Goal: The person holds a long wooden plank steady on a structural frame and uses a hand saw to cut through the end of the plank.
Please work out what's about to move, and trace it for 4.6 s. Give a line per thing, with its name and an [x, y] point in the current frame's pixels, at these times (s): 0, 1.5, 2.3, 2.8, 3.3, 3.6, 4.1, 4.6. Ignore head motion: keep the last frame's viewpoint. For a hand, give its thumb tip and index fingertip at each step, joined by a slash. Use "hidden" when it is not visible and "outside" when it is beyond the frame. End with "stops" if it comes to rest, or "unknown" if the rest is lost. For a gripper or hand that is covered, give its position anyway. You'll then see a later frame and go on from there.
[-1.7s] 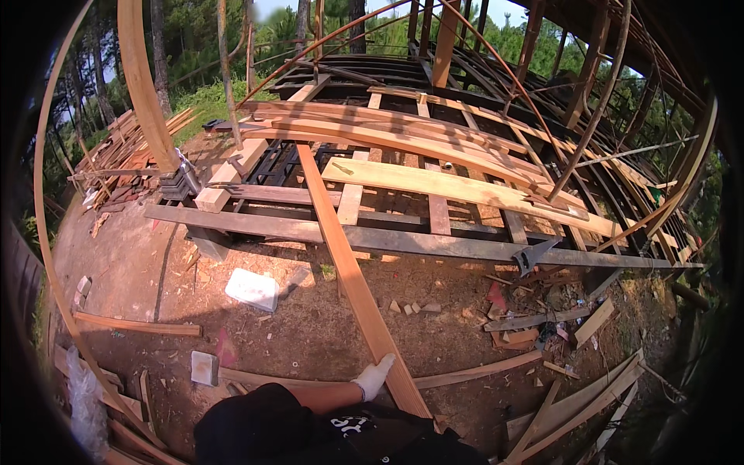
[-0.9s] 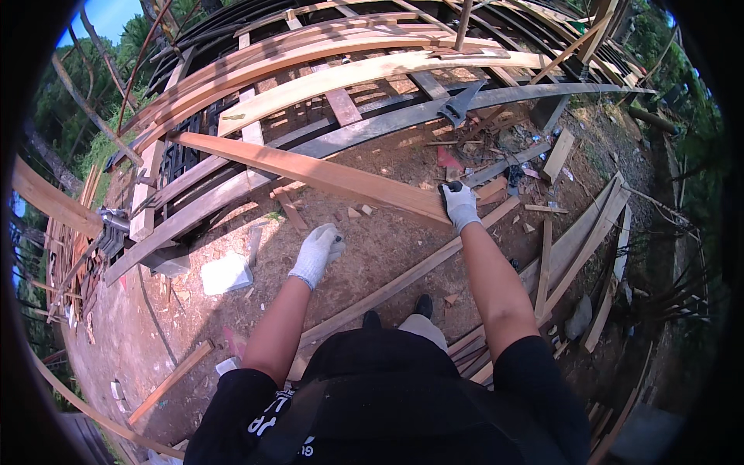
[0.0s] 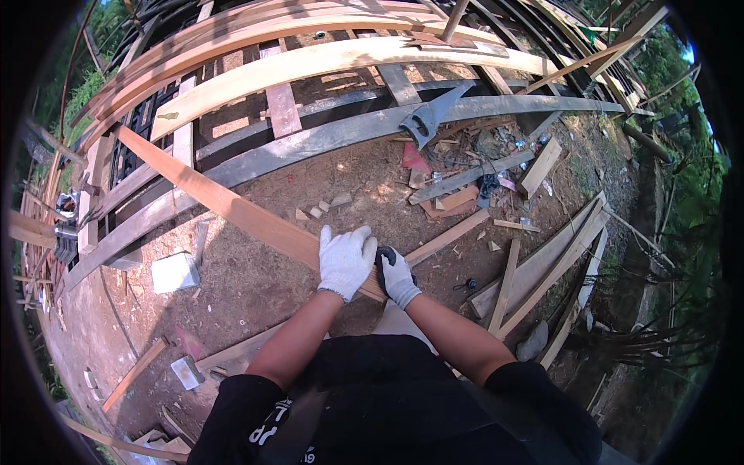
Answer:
long reddish wooden plank: [236, 210] [230, 244] [238, 255] [242, 257] [252, 265] stops
hand saw: [431, 115] [423, 99] [370, 308] [393, 319] [399, 318] [379, 330] [335, 345] [354, 340]
left hand: [372, 241]/[366, 234] [321, 350]/[324, 351] [303, 331]/[312, 332] [298, 330]/[316, 332] stops
right hand: [379, 256]/[376, 252] [416, 139]/[403, 111] [417, 253]/[391, 242] [433, 290]/[405, 275] [445, 291]/[415, 276] [422, 299]/[391, 283] [365, 315]/[338, 300] [392, 301]/[360, 288]

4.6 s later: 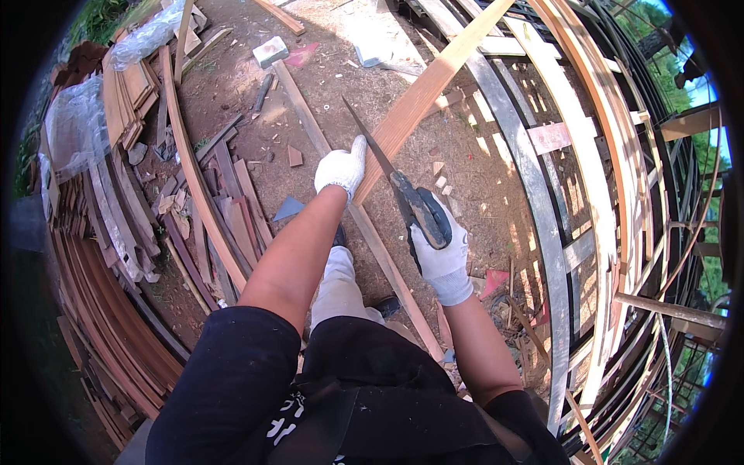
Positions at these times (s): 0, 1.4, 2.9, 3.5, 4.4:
long reddish wooden plank: [425, 90] [430, 89] [426, 90] [424, 92] [416, 101]
hand saw: [389, 170] [374, 138] [384, 170] [371, 134] [370, 166]
left hand: [364, 139]/[348, 164] [364, 140]/[351, 164] [350, 143]/[347, 163] stops
right hand: [411, 228]/[425, 193] [387, 179]/[403, 157] [390, 227]/[410, 195] [371, 176]/[389, 153] [374, 225]/[394, 195]

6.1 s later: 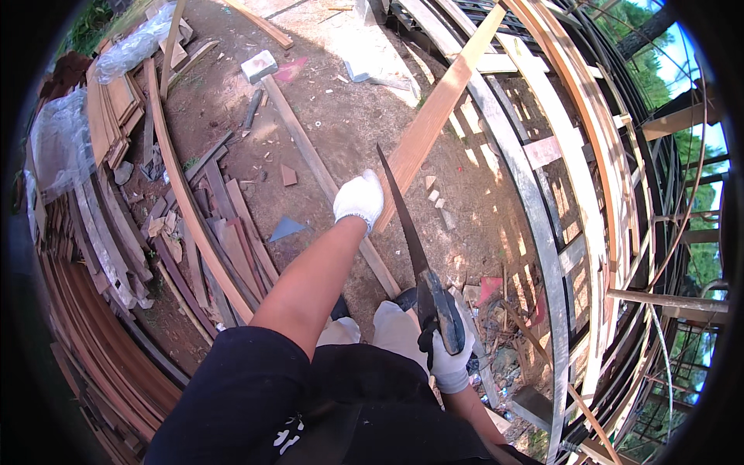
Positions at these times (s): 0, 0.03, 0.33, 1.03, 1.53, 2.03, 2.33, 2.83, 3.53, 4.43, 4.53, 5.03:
long reddish wooden plank: [434, 114] [433, 113] [438, 117] [431, 112] [432, 112] [433, 112] [443, 116] [449, 106] [441, 96] [466, 78] [463, 76] [469, 77]
hand saw: [420, 263] [420, 254] [397, 171] [420, 265] [420, 264] [421, 263] [397, 154] [397, 153] [412, 248] [381, 160] [377, 161] [385, 159]
right hand: [429, 316]/[444, 280] [429, 309]/[444, 274] [410, 225]/[425, 199] [429, 320]/[443, 284] [426, 316]/[441, 282] [428, 313]/[441, 280] [409, 214]/[423, 192] [407, 209]/[418, 186] [415, 300]/[436, 267] [370, 200]/[390, 168] [369, 198]/[387, 166] [378, 196]/[394, 167]

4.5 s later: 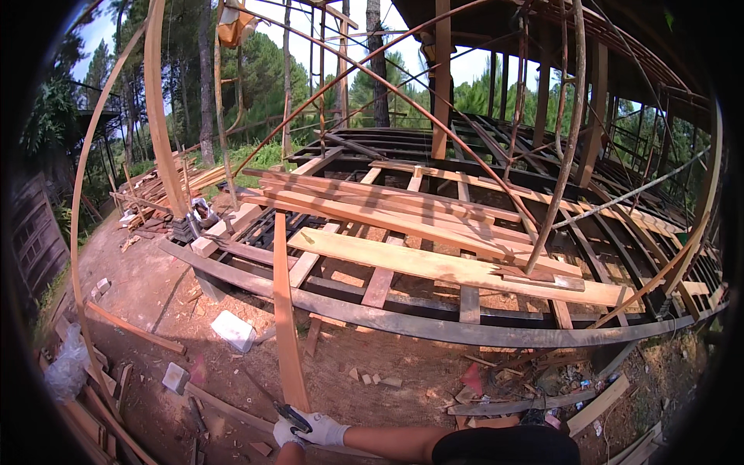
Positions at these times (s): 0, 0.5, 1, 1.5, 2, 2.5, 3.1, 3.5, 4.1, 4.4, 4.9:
long reddish wooden plank: [284, 309] [287, 306] [281, 310] [285, 300] [290, 302] [291, 304] [283, 322] [280, 323] [287, 336] [289, 317] [290, 337]
hand saw: [278, 406] [281, 402] [278, 398] [280, 402] [283, 402] [284, 399] [316, 420] [321, 420] [341, 427] [291, 397] [292, 399]
left hand: [289, 413]/[292, 419] [297, 412]/[292, 418] [294, 414]/[291, 418] [299, 417]/[295, 412] [299, 404]/[291, 401] [297, 412]/[286, 413] [293, 414]/[294, 418] stops
right hand: [292, 428]/[287, 404] [297, 423]/[292, 401] [298, 415]/[297, 401] [289, 416]/[287, 402] [287, 416]/[283, 404] [286, 415]/[288, 400] [339, 437]/[337, 416] [343, 433]/[340, 414] [363, 447]/[357, 427] [303, 414]/[302, 400] [316, 418]/[314, 402]

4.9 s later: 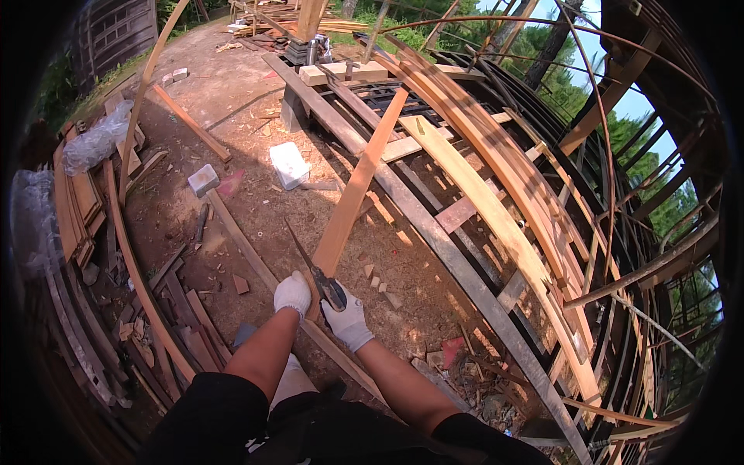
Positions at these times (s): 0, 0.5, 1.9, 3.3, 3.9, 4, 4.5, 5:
long reddish wooden plank: [348, 207] [343, 210] [332, 221] [336, 222] [331, 235] stops
hand saw: [314, 270] [309, 273] [339, 330] [338, 303] [346, 321] [338, 326] [327, 318] [334, 322]
right hand: [325, 303]/[332, 285] [327, 310]/[333, 291] [353, 369]/[360, 340] [350, 359]/[359, 331] [360, 389]/[369, 362] [353, 389]/[359, 365] [346, 368]/[353, 341] [354, 371]/[359, 342]

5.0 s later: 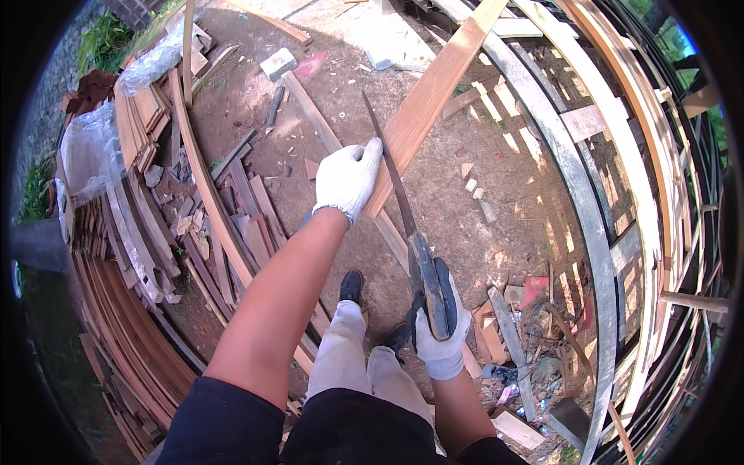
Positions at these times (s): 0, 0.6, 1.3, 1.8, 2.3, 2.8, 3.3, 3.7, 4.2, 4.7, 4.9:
long reddish wooden plank: [427, 100] [434, 91] [432, 86] [426, 92] [429, 91] [426, 84] [425, 86] [427, 88] [423, 92] [426, 90] [437, 90]
hand saw: [409, 223] [399, 177] [403, 226] [400, 235] [403, 235] [399, 241] [405, 253] [403, 228] [405, 239] [412, 251] [399, 175]
right hand: [417, 307]/[439, 263] [413, 264]/[435, 218] [413, 310]/[436, 267] [404, 309]/[434, 267] [405, 317]/[427, 271] [410, 316]/[431, 270] [413, 322]/[433, 278] [413, 307]/[438, 264] [414, 313]/[434, 270] [415, 319]/[439, 277] [412, 265]/[430, 221]

